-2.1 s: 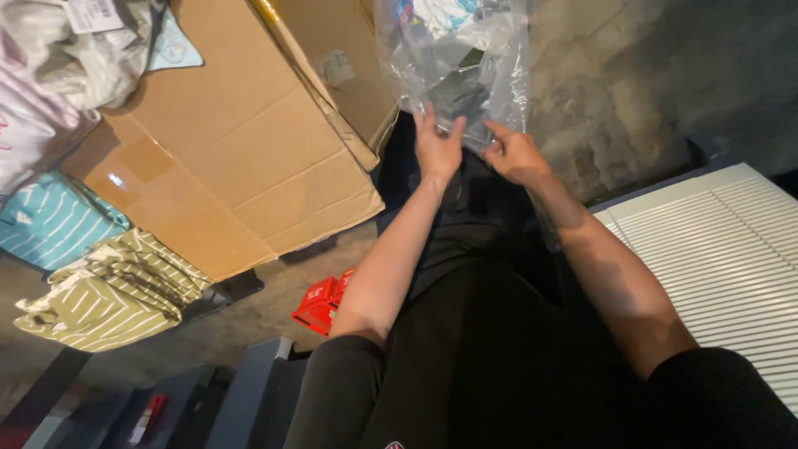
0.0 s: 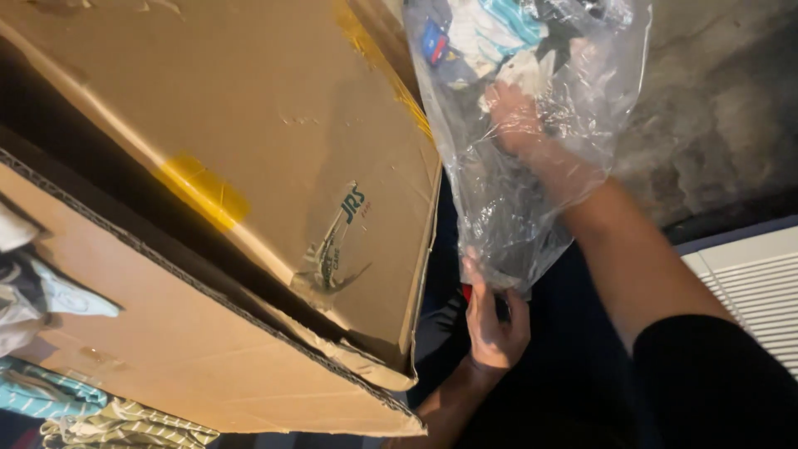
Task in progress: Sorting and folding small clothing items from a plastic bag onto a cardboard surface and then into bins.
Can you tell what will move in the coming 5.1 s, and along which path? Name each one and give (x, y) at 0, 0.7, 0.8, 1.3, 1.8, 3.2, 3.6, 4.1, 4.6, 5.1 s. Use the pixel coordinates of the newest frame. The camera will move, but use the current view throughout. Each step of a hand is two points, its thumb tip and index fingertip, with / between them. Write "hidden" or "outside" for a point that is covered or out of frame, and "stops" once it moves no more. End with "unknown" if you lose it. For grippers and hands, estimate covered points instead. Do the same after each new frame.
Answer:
clear plastic bag of clothes: (530, 125) (534, 106) (535, 103) (529, 92) (531, 90) (466, 418) stops
gray T-shirt with yellow print: (443, 52) (443, 52) (443, 52) (431, 7) (486, 63) outside outside outside stops
small white garment with label: hidden hidden hidden hidden hidden outside outside outside outside (324, 396)
left hand: (509, 294)/(476, 260) (516, 291)/(501, 257) (515, 290)/(505, 262) (510, 293)/(488, 258) (510, 297)/(467, 256) outside outside outside outside outside
right hand: (488, 90)/(492, 83) (488, 44)/outside (481, 51)/(496, 17) (429, 35)/outside (500, 72)/(491, 75) outside outside outside outside (345, 405)/(326, 380)

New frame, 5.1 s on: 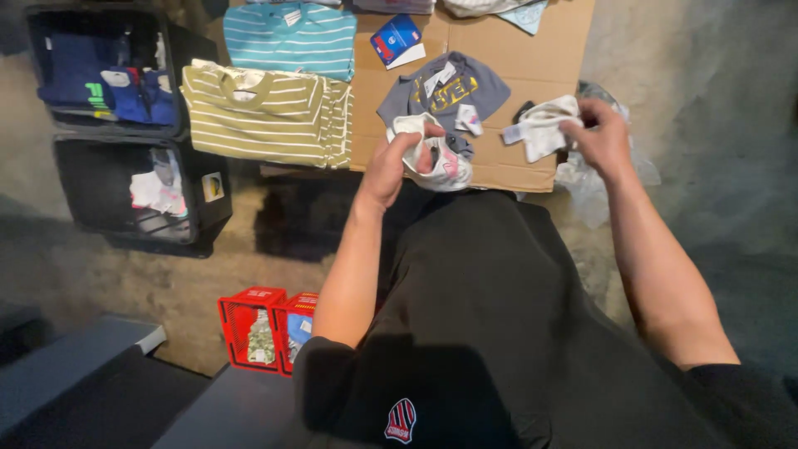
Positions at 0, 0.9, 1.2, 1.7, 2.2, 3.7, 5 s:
gray T-shirt with yellow print: (446, 97) (446, 97) (446, 97) (446, 97) (446, 97) (446, 97) (532, 120)
small white garment with pink patch: (433, 157) (303, 123) (343, 128) outside outside stops
small white garment with label: (546, 127) (508, 156) (446, 164) outside (541, 18) hidden hidden
left hand: (418, 138)/(439, 127) (235, 119)/(311, 53) (275, 120)/(342, 61) (395, 148)/(389, 124) (396, 150)/(392, 127) (393, 166)/(384, 150) (470, 158)/(481, 106)
right hand: (560, 129)/(577, 107) (475, 150)/(481, 80) (457, 127)/(429, 102) outside outside outside (555, 93)/(561, 76)

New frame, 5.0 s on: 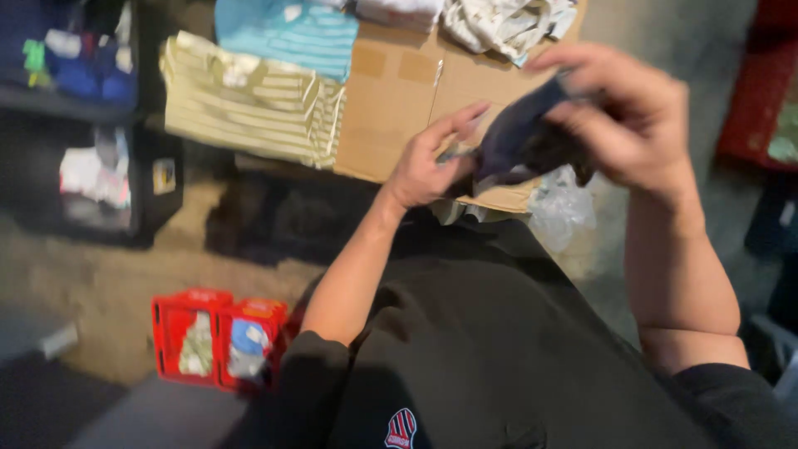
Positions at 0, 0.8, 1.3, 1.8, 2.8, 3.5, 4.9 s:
gray T-shirt with yellow print: (530, 135) (538, 169) (487, 75) (451, 128) (467, 130) (466, 136) (459, 133)
left hand: (467, 164)/(483, 116) (491, 217)/(481, 191) (350, 88)/(358, 75) (383, 177)/(385, 153) (403, 178)/(401, 177) (419, 209)/(388, 183) (373, 173)/(370, 179)
right hand: (561, 110)/(570, 94) (591, 148)/(598, 143) (599, 67)/(604, 49) (525, 182)/(521, 165) (554, 170)/(538, 154) (543, 193)/(530, 179) (535, 144)/(535, 144)

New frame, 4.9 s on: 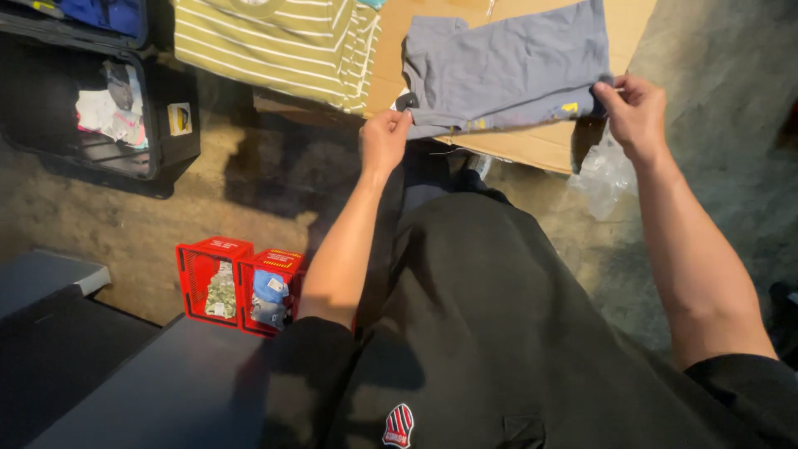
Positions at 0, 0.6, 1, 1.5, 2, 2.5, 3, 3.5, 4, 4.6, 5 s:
gray T-shirt with yellow print: (509, 72) (504, 72) (505, 66) (504, 62) (503, 62) (500, 68) (511, 65) (511, 71) (517, 79) (448, 80) (450, 80)
left hand: (407, 119)/(403, 125) (411, 116)/(401, 124) (409, 118)/(404, 122) (411, 124)/(410, 112) (417, 93)/(390, 77) (412, 71)/(395, 39) (415, 34)/(416, 25) (462, 99)/(466, 61) (473, 118)/(460, 74) (396, 120)/(385, 111) (433, 121)/(424, 119)
right hand: (601, 89)/(601, 88) (446, 167)/(464, 164) (459, 170)/(460, 170) (487, 114)/(498, 78) (527, 93)/(550, 61) (588, 47)/(599, 28) (604, 21)/(607, 13) (587, 58)/(612, 46) (600, 60)/(629, 23) (449, 100)/(448, 68) (429, 148)/(425, 82)

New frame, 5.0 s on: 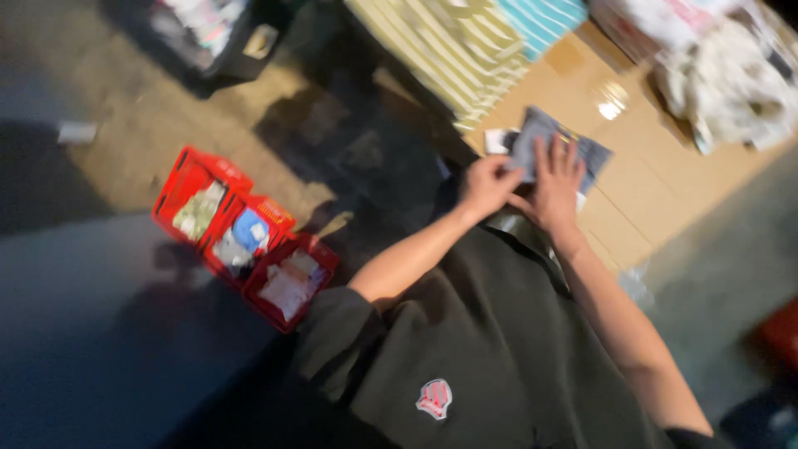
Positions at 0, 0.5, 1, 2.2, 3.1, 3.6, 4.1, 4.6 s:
gray T-shirt with yellow print: (559, 150) (535, 193) (357, 165) outside outside outside outside outside
left hand: (523, 174)/(515, 167) (487, 199)/(471, 177) (334, 193)/(330, 183) (85, 6)/(81, 12) outside (147, 10)/(147, 12) (145, 15)/(150, 21) outside
right hand: (508, 193)/(538, 140) (554, 173)/(545, 179) (377, 144)/(378, 154) outside outside outside outside outside

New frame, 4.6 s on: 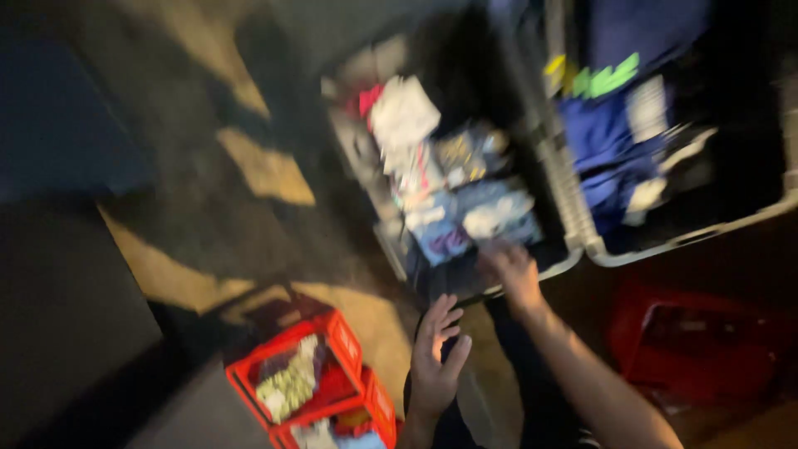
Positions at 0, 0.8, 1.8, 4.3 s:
left hand: (466, 344)/(447, 302) outside outside outside
right hand: (492, 255)/(486, 256) outside outside outside

